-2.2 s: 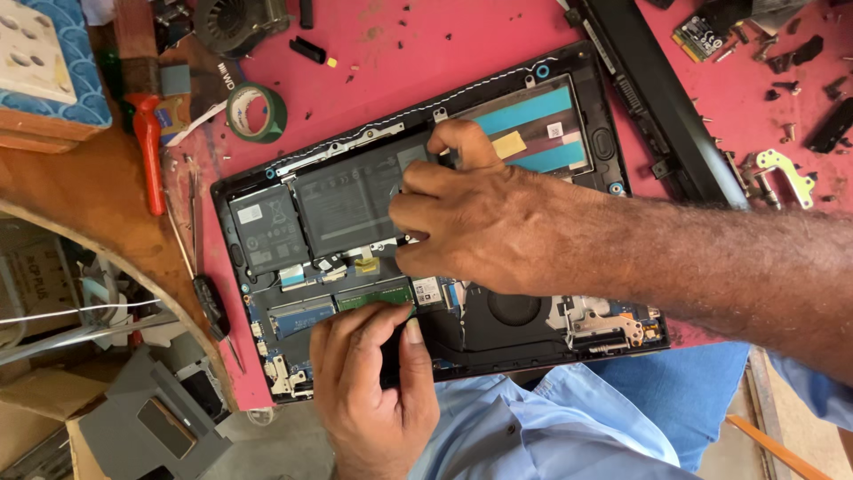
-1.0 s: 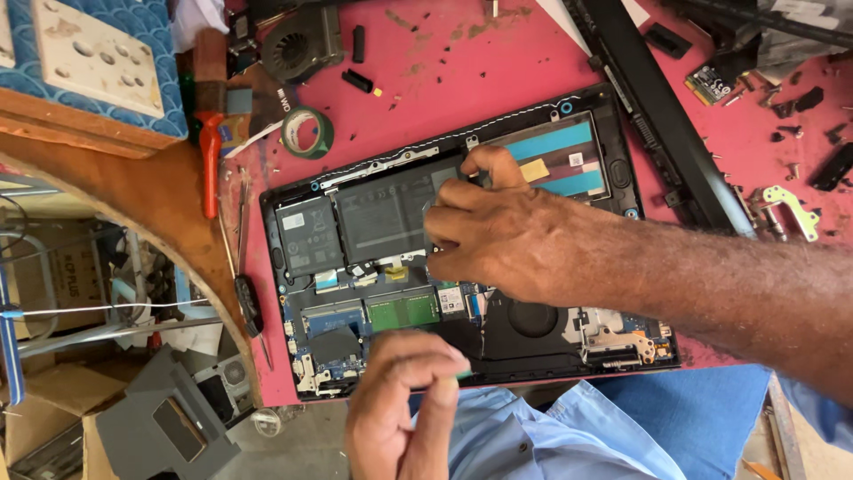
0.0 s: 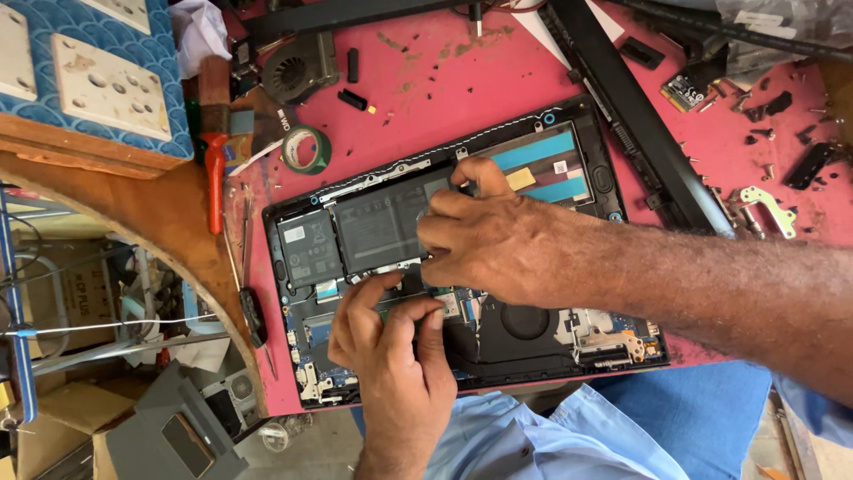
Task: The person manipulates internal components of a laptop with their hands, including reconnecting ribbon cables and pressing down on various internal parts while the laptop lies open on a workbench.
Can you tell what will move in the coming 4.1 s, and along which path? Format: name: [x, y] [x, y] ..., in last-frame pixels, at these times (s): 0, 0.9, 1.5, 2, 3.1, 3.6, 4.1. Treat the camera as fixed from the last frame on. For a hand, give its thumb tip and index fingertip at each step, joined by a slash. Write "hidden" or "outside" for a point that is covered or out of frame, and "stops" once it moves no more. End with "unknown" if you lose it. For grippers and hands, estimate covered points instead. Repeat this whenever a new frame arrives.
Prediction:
small piece of green tape: hidden hidden hidden hidden [438, 319] [438, 363] [420, 325]
left hand: [440, 314]/[434, 304] [449, 300]/[444, 288] [452, 301]/[452, 284] [441, 313]/[438, 280] [442, 338]/[434, 313] [427, 380]/[430, 355] [422, 344]/[414, 319]

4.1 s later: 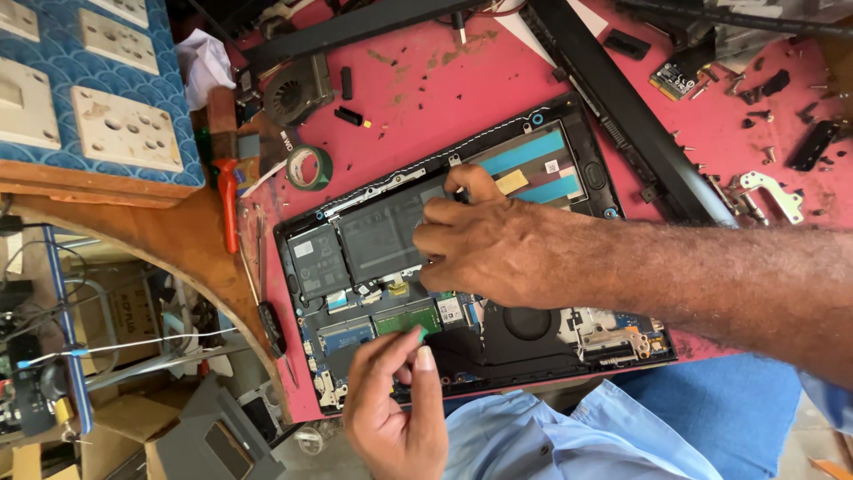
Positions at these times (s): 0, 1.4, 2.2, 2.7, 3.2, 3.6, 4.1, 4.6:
left hand: [425, 352]/[414, 328] [456, 340]/[459, 329] [458, 334]/[463, 328] stops
right hand: [458, 283]/[444, 284] [456, 288]/[461, 287] [466, 289]/[472, 287] [464, 290]/[469, 291] [462, 287]/[469, 285] [460, 281]/[462, 284] stops

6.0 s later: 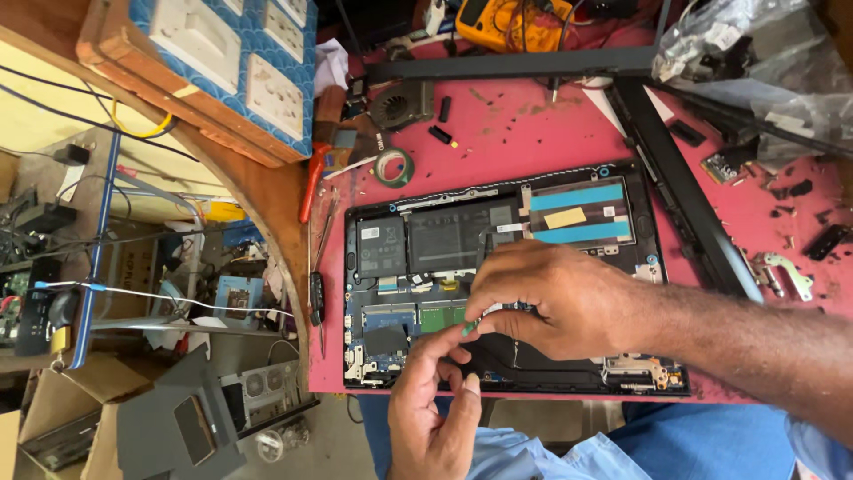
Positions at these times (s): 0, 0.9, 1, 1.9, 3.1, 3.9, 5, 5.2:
small piece of green tape: [469, 328] hidden hidden [478, 278] [477, 309] [490, 238] hidden hidden
left hand: [472, 380]/[464, 328] [441, 367]/[410, 302] [407, 348]/[381, 297] [455, 299]/[480, 292] [441, 284]/[468, 280] [486, 299]/[486, 286] [478, 296]/[476, 281] [479, 292]/[475, 283]
right hand: [485, 336]/[477, 321] [490, 325]/[482, 310] [487, 310]/[483, 298] [489, 269]/[487, 265] [514, 292]/[474, 290] [530, 224]/[501, 228] [521, 310]/[483, 294] [521, 301]/[482, 290]

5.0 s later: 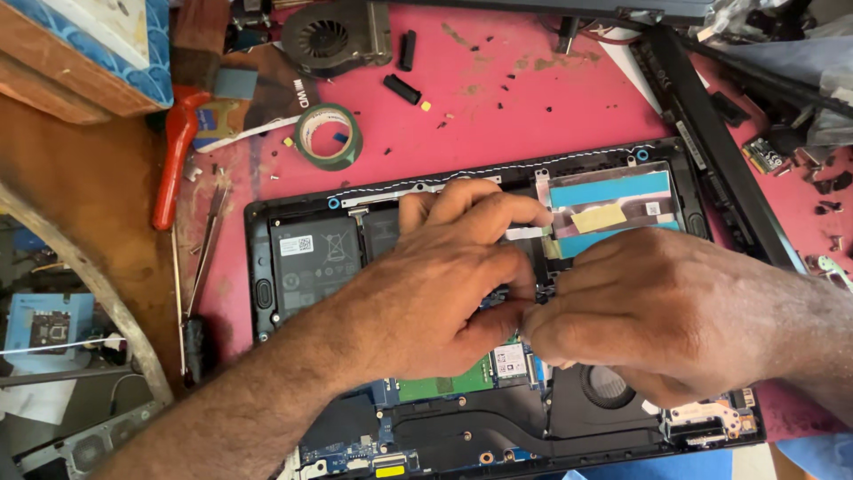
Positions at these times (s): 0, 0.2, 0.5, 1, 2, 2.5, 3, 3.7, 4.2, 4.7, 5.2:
small piece of green tape: hidden hidden hidden hidden [535, 355] [545, 381] [557, 411] hidden hidden hidden hidden
left hand: [510, 335]/[506, 315] [511, 331]/[503, 318] [508, 325]/[501, 310] [499, 322]/[491, 305] [486, 322]/[485, 297] [482, 337]/[486, 286] [495, 330]/[479, 319] [498, 327]/[488, 322] [500, 332]/[493, 322] [496, 337]/[497, 321] [494, 341]/[495, 325]
right hand: [592, 359]/[548, 345] [593, 347]/[545, 338] [594, 372]/[545, 352] [579, 378]/[526, 356] [559, 338]/[538, 340] [553, 345]/[541, 325] [604, 404]/[594, 419] [526, 399]/[507, 402] [536, 397]/[516, 409] [533, 393]/[517, 402] [529, 394]/[516, 406]

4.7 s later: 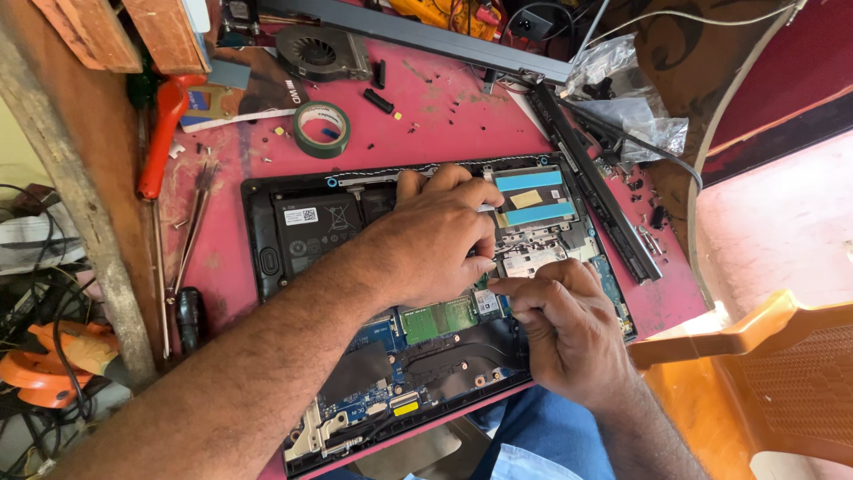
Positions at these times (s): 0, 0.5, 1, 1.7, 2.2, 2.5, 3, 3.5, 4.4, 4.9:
right hand: [520, 306]/[518, 306] [517, 307]/[518, 308] [538, 284]/[541, 280] [499, 281]/[510, 284] [497, 282]/[502, 287] [509, 278]/[508, 285] [516, 279]/[516, 287] [518, 282]/[518, 287] [525, 293]/[527, 293] [526, 299]/[517, 283]

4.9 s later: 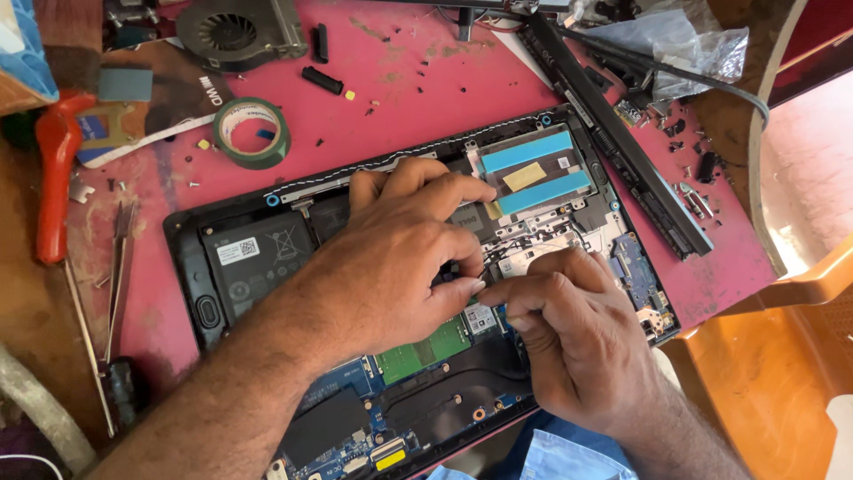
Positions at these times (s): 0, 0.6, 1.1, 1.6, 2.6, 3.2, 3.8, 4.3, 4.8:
right hand: [515, 310]/[500, 296] [534, 302]/[540, 303] [514, 316]/[515, 309] [531, 294]/[535, 286] [491, 293]/[502, 287] [495, 296]/[507, 293] [497, 293]/[518, 277] [509, 317]/[477, 301] [523, 321]/[478, 295]

